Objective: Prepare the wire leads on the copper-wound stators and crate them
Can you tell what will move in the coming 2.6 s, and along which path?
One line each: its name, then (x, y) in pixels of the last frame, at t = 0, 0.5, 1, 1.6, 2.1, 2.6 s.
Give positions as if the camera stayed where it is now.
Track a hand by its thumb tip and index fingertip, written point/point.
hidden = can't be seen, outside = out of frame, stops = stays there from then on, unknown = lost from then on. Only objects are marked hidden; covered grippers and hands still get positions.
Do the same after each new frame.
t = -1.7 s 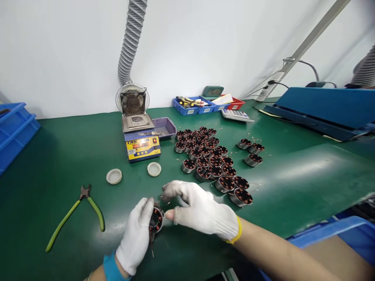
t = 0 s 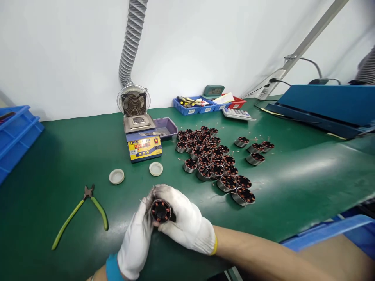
copper-wound stator: (161, 212) (167, 210) (172, 174) (170, 167) (165, 158) (145, 103)
right hand: (156, 225)/(154, 195) (168, 234)/(155, 200) (169, 188)/(165, 168) (161, 165)/(163, 165) (164, 159)/(163, 160) (142, 109)/(143, 106)

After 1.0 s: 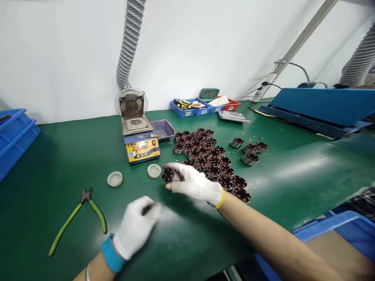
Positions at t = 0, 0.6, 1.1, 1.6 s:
copper-wound stator: (169, 176) (167, 169) (162, 159) (141, 106)
left hand: (157, 204)/(153, 214) (170, 225)/(168, 225) (168, 223)/(167, 226) (168, 217)/(169, 220)
right hand: (166, 189)/(162, 170) (159, 167)/(160, 167) (161, 161)/(160, 161) (139, 112)/(140, 109)

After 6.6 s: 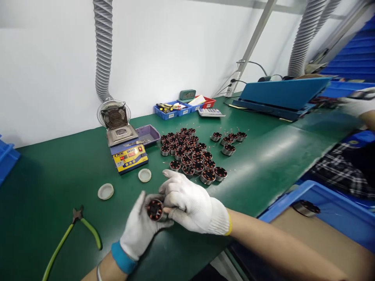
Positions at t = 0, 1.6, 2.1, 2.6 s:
copper-wound stator: (155, 209) (164, 232) (164, 219) (148, 205)
left hand: (142, 189)/(155, 200) (161, 205)/(156, 211) (163, 203)/(166, 206) (141, 192)/(146, 199)
right hand: (166, 208)/(169, 212) (167, 222)/(165, 225) (166, 207)/(168, 211) (161, 199)/(160, 191)

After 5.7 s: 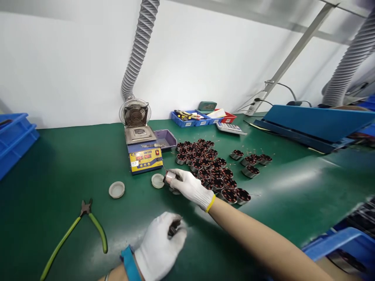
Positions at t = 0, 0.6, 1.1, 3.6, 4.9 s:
copper-wound stator: (172, 179) (167, 172) (151, 124) outside outside
copper-wound stator: (228, 197) (228, 197) (228, 197) (233, 195) (180, 230)
left hand: (180, 228)/(182, 223) (181, 235)/(184, 228) (183, 233)/(183, 224) (181, 230)/(176, 222) (170, 206)/(182, 213)
right hand: (166, 180)/(165, 175) (169, 180)/(159, 171) (151, 130)/(144, 125) (227, 206)/(228, 199) (189, 224)/(188, 227)

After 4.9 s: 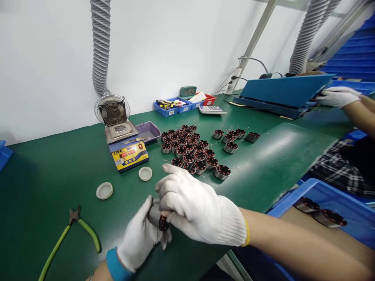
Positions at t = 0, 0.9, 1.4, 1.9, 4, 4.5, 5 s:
copper-wound stator: (159, 216) (159, 221) (153, 232) (150, 219) (146, 205) (158, 192) (155, 178)
right hand: (165, 209)/(164, 212) (153, 208)/(153, 208) (155, 213)/(155, 216) (160, 200)/(161, 204) (171, 204)/(170, 200) (160, 209)/(157, 182) unknown

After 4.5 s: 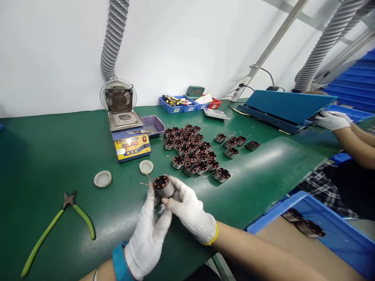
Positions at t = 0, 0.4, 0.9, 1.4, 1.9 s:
copper-wound stator: (163, 187) (160, 172) (157, 160) (155, 160) (153, 161)
left hand: (164, 206)/(151, 181) (170, 213)/(162, 188) (172, 216)/(167, 191) (173, 216)/(167, 192) (174, 218)/(168, 194)

